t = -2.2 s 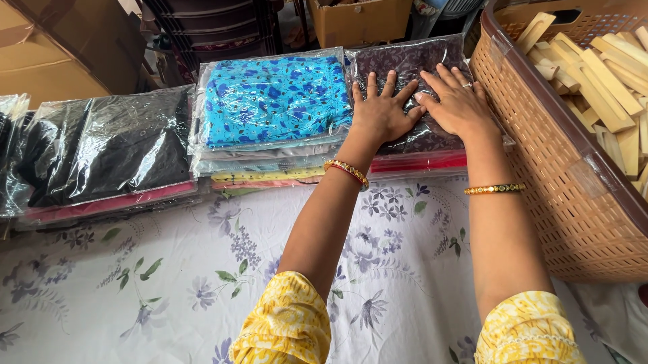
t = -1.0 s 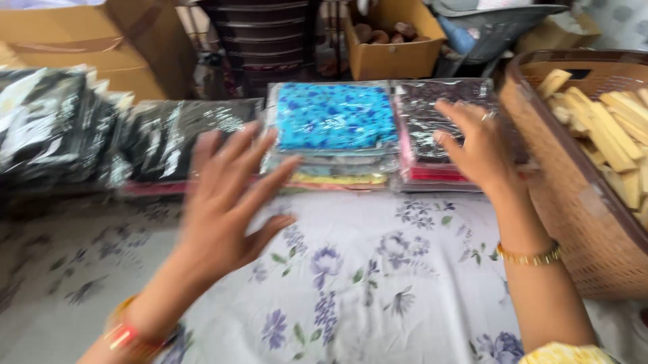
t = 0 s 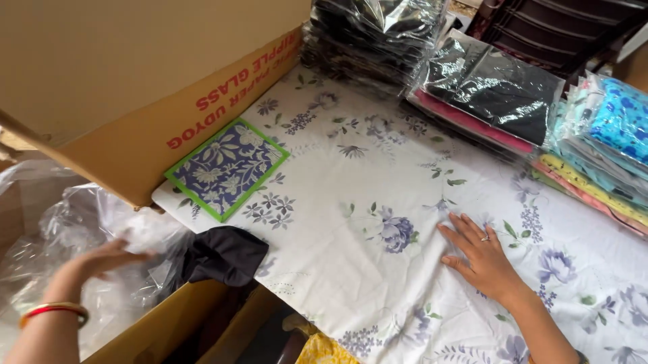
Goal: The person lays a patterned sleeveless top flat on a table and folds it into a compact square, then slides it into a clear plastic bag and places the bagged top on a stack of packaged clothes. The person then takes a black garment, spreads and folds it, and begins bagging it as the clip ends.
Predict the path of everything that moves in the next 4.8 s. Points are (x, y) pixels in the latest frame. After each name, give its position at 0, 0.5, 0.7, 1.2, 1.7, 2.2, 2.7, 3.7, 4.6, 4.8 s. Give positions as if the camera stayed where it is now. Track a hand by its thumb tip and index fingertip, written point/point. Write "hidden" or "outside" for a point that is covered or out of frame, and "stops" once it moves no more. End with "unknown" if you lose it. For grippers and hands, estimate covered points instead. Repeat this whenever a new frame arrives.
black T-shirt with GUCCI print: (218, 257) (218, 257) (218, 257) (218, 257) (200, 250) (358, 218) (546, 233) (484, 228) outside (584, 329)
clear plastic bag: (96, 253) (103, 253) (107, 254) (134, 256) (134, 256) (134, 256) (134, 256) hidden hidden hidden
right hand: (441, 261)/(439, 226) (443, 254)/(441, 223) (444, 253)/(442, 222) (443, 257)/(439, 227) (443, 260)/(440, 229) (454, 264)/(462, 229) (581, 245)/(597, 233) (602, 272)/(619, 268) outside outside

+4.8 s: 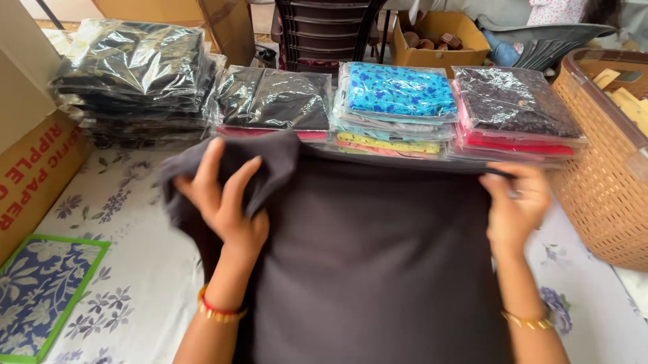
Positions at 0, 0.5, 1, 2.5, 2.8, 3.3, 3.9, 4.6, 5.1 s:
black T-shirt with GUCCI print: (364, 253) (341, 232) (333, 231) (333, 254) (337, 257) (349, 260) (350, 267) (350, 280) (348, 249)
left hand: (258, 183)/(252, 158) (255, 254)/(263, 225) (218, 308)/(219, 299) (230, 314)/(230, 280) (254, 296)/(258, 256) (262, 205)/(265, 189) (242, 188)/(246, 181) (237, 219)/(240, 206) (233, 208)/(230, 190)
right hand: (493, 170)/(505, 169) (446, 254)/(442, 238) (461, 304)/(459, 296) (457, 297)/(455, 268) (443, 291)/(435, 259) (431, 200)/(429, 184) (447, 203)/(449, 199) (453, 234)/(450, 218) (451, 212)/(456, 201)

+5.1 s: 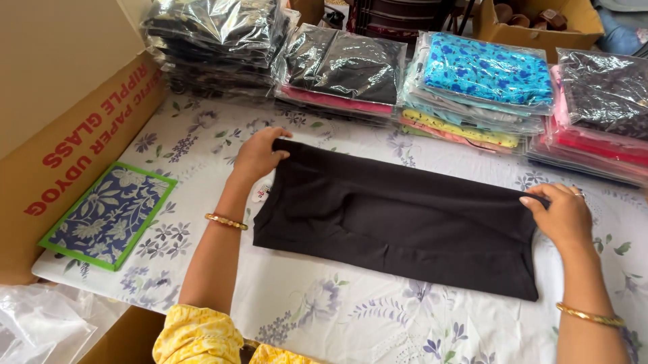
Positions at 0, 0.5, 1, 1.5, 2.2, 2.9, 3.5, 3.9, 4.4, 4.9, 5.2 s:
left hand: (288, 161)/(288, 143) (294, 208)/(298, 198) (315, 182)/(317, 174) (284, 158)/(278, 155) (322, 183)/(324, 162) (295, 193)/(287, 189) (307, 202)/(306, 194) (312, 206)/(317, 187) (317, 222)/(332, 204) (326, 215)/(342, 171) (296, 194)/(316, 175)
right hand: (519, 206)/(528, 195) (494, 236)/(485, 218) (482, 226)/(480, 206) (500, 219)/(504, 201) (513, 234)/(516, 222) (429, 243)/(426, 233) (336, 215)/(332, 203) (332, 215)/(333, 197) (331, 220)/(323, 217) (344, 201)/(348, 182) (379, 243)/(377, 215)

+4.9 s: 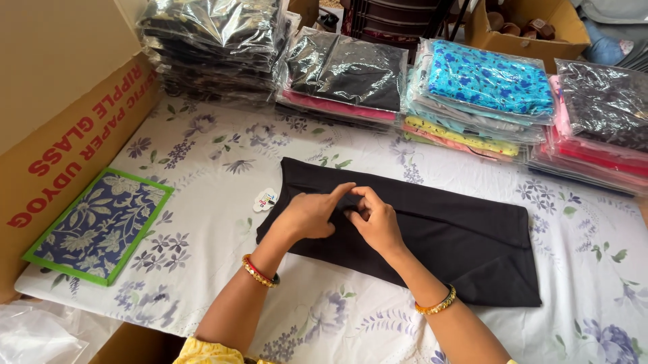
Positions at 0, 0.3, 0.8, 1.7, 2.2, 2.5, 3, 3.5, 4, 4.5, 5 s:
black T-shirt with GUCCI print: (410, 233) (408, 228) (391, 228) (388, 227) (394, 227) (402, 232) (399, 228) (395, 230) (379, 227) (361, 223) (359, 223)
left hand: (334, 228)/(349, 183) (301, 207)/(322, 187) (317, 192)/(323, 166) (308, 195)/(299, 157) (293, 211)/(283, 173) (274, 239)/(277, 195) (298, 225)/(303, 196) (364, 242)/(369, 201) (502, 237)/(509, 226) (438, 218)/(465, 218) (421, 209)/(435, 213)
right hand: (350, 213)/(354, 194) (386, 256)/(384, 228) (498, 285)/(498, 268) (520, 263)/(527, 248) (522, 288)/(535, 258) (537, 300)/(547, 271) (534, 284)/(540, 262) (517, 253)/(529, 234) (505, 241)/(521, 218) (464, 231)/(464, 206) (428, 239)/(438, 206)

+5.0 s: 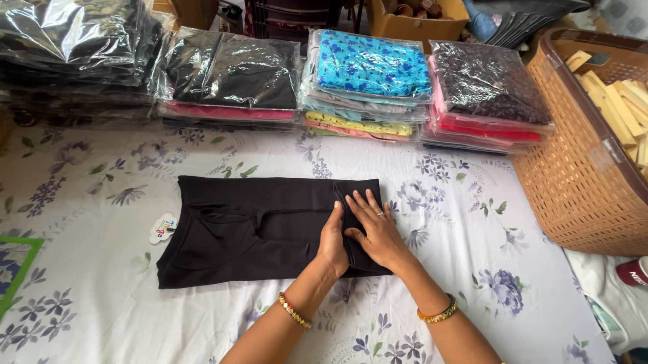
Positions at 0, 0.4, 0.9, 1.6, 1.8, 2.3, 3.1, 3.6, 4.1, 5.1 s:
black T-shirt with GUCCI print: (275, 231) (271, 228) (265, 231) (241, 232) (236, 231) (219, 232) (267, 204) (324, 190) (320, 211) (323, 216)
left hand: (332, 204)/(349, 203) (332, 205)/(334, 191) (305, 205)/(321, 192) (248, 261)/(239, 226) (231, 264)/(226, 231) (160, 269)/(141, 244) (198, 207)/(183, 183) (266, 221)/(283, 210) (274, 167)/(274, 158) (317, 191)/(318, 164)
right hand: (344, 232)/(348, 198) (356, 221)/(368, 186) (336, 217)/(340, 183) (255, 187)/(241, 185) (240, 180)/(232, 177) (182, 184)/(174, 181) (338, 161)/(335, 148) (386, 226)/(381, 220) (367, 173)/(368, 165) (324, 194)/(326, 167)

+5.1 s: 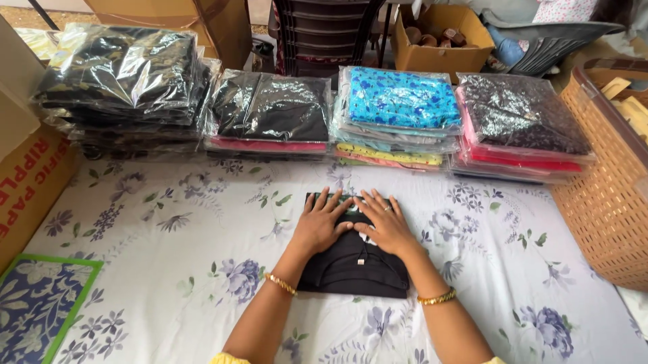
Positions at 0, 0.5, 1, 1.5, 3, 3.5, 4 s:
left hand: (349, 223)/(350, 196) (310, 301)/(318, 262) (303, 287)/(308, 278) (312, 254)/(321, 241) unknown
right hand: (356, 226)/(357, 198) (398, 293)/(389, 260) (409, 289)/(402, 278) (392, 271)/(387, 255) (413, 270)/(410, 261) (407, 275)/(403, 266) (404, 276)/(401, 268)

